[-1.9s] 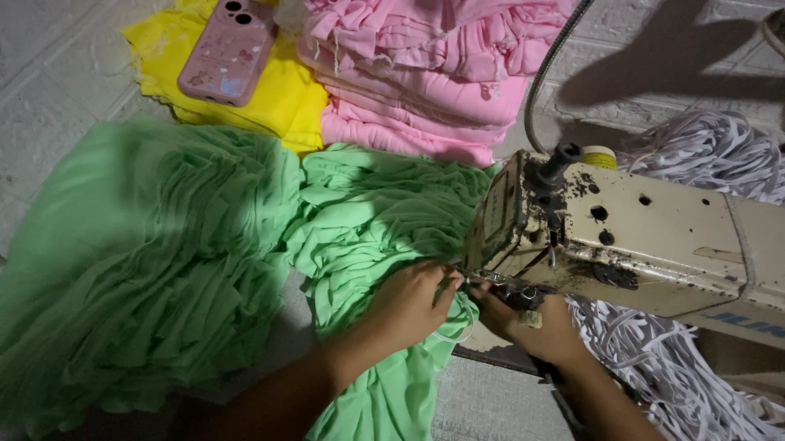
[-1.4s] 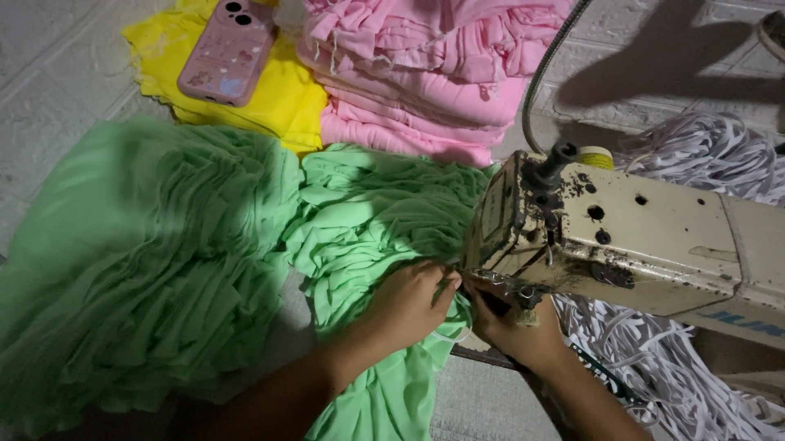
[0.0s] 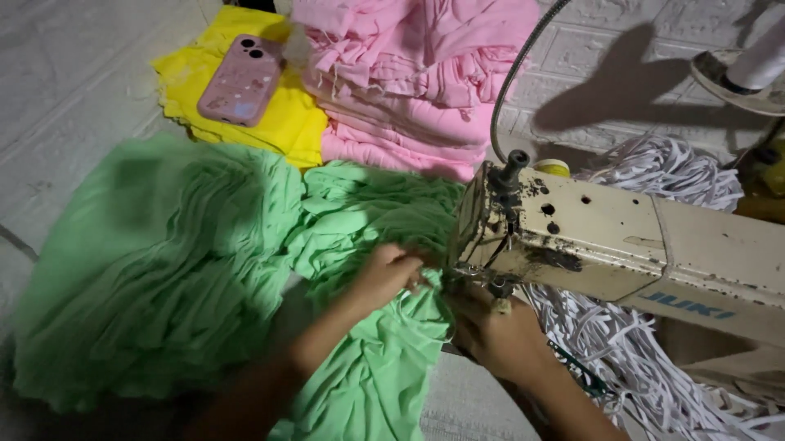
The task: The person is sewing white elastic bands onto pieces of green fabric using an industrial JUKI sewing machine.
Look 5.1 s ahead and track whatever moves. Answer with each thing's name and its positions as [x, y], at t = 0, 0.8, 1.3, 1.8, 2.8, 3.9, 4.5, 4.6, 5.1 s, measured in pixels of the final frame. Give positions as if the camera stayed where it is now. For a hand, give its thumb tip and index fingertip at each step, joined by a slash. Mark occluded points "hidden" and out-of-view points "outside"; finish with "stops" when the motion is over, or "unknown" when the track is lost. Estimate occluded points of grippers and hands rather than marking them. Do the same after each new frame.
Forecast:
green fabric piece: [374, 355] [363, 368] [354, 368] [345, 344] [371, 340] [363, 354] [359, 372] [358, 373] [359, 345]
white elastic band: hidden hidden [436, 342] [437, 367] [430, 319] [436, 369] [432, 380] [432, 382] hidden
left hand: [421, 262]/[430, 271] [379, 434]/[372, 396] [306, 337]/[317, 350] [393, 349]/[429, 341] [414, 371]/[391, 364] outside outside outside outside/[418, 428]
right hand: [458, 321]/[445, 300] [391, 312]/[390, 318] [387, 418]/[399, 432] outside outside/[587, 423] outside outside/[450, 422] outside outside

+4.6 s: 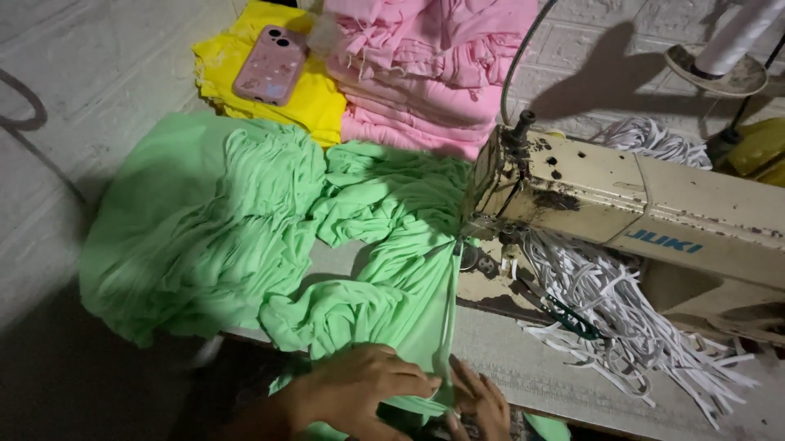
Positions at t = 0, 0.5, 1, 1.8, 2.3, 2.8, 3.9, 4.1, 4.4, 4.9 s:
green fabric piece: [380, 318] [381, 294] [389, 286] [377, 248] [398, 231] [399, 277] [388, 309] [387, 309] [392, 279] [395, 269]
left hand: outside/[436, 393] [430, 403]/[438, 356] [397, 400]/[445, 354] [443, 302]/[446, 265] [359, 251]/[385, 226] [441, 374]/[410, 342] outside/[434, 390] outside/[423, 399] [434, 381]/[457, 339] [415, 369]/[448, 323]
right hand: [448, 411]/[446, 400] [438, 411]/[438, 394] [440, 394]/[436, 375] [441, 311]/[441, 292] [450, 285]/[449, 283] [441, 398]/[435, 383] [445, 399]/[446, 366] [434, 394]/[435, 366] [437, 403]/[436, 388] [443, 397]/[443, 375]

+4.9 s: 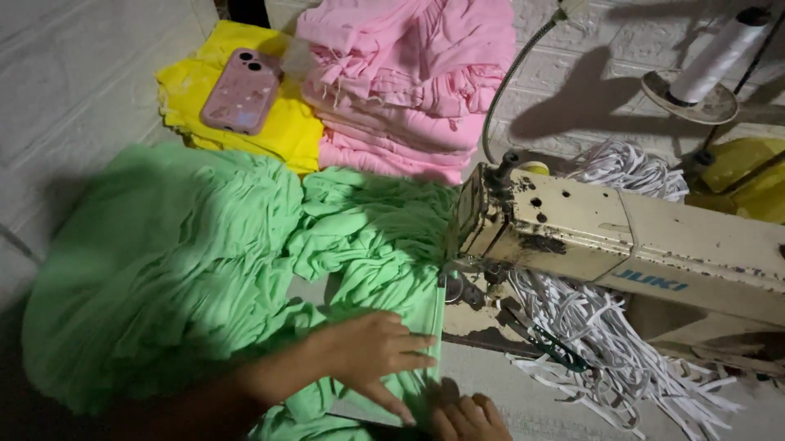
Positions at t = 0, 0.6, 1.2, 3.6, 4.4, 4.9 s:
green fabric piece: [380, 300] [357, 282] [369, 311] [376, 307] stops
left hand: [404, 418]/[437, 360] [432, 340]/[428, 290] [446, 401]/[434, 366] [373, 432]/[435, 375] [398, 421]/[384, 374] [401, 438]/[451, 374]
right hand: [433, 432]/[432, 408] [423, 340]/[430, 324] [431, 438]/[442, 391] unknown

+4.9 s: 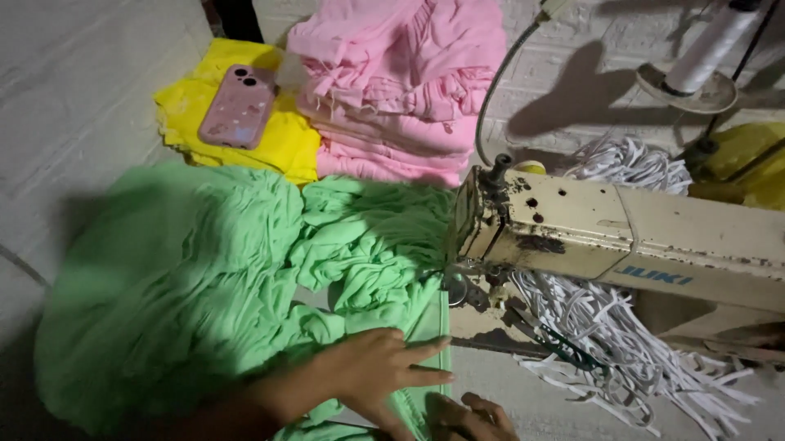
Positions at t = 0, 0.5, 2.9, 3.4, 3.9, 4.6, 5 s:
green fabric piece: [380, 316] [372, 296] [360, 309] stops
left hand: outside/[455, 378] [425, 382]/[447, 324] unknown
right hand: [431, 434]/[424, 423] [431, 396]/[426, 365] outside outside outside outside outside

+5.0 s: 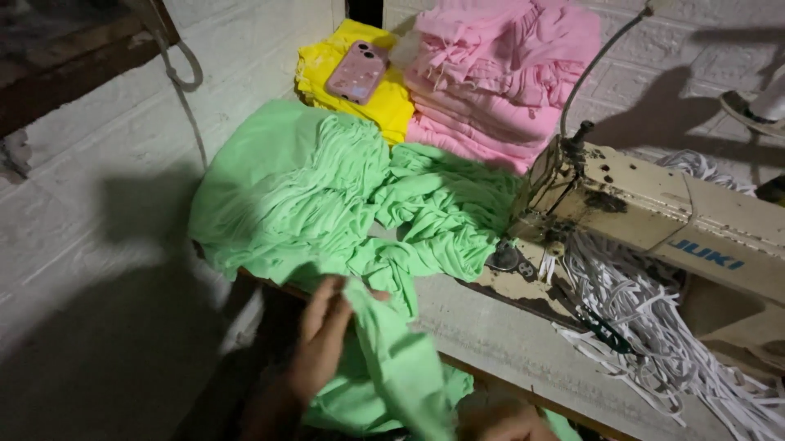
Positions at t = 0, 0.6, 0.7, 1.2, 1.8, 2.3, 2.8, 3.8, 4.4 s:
green fabric piece: [399, 361] [441, 385] [443, 378] [503, 398] [496, 350] [499, 342] [499, 347] [492, 306] [490, 307]
left hand: [348, 298]/[351, 277] [448, 359]/[445, 350] [443, 346]/[444, 347] [476, 370]/[459, 379] [493, 294]/[485, 305] [498, 286]/[481, 299] [504, 312]/[497, 322] [500, 238]/[484, 240] [472, 227]/[473, 225]
right hand: outside [466, 344]/[486, 354] [478, 348]/[493, 355] [578, 411]/[579, 387] [533, 312]/[530, 297] [535, 311]/[524, 292] [543, 347]/[539, 331] [530, 262]/[540, 262] [583, 290]/[577, 272]

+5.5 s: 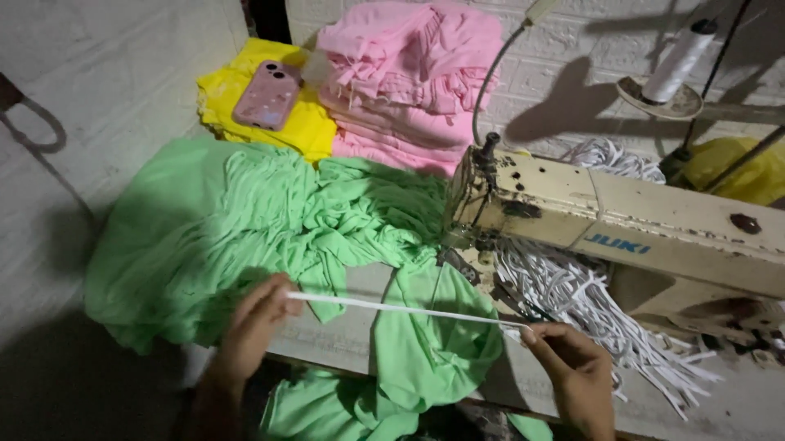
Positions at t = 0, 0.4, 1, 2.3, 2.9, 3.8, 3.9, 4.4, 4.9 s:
white elastic band: [407, 310] [415, 315] [423, 354] [441, 315] [431, 276] [431, 278] [431, 273] hidden hidden
left hand: [288, 290]/[298, 305] [295, 268]/[301, 266] [413, 352]/[418, 357] [437, 311]/[440, 312] [429, 284]/[429, 289] [432, 285]/[433, 278] [431, 286]/[439, 268] [427, 286]/[433, 284] [414, 275]/[430, 272]
right hand: [525, 336]/[525, 336] [547, 376]/[545, 372] [432, 358]/[426, 354] [453, 322]/[452, 314] [439, 286]/[438, 285] [456, 298]/[449, 289] [456, 294]/[453, 290] [445, 289]/[436, 283] [477, 322]/[482, 324]

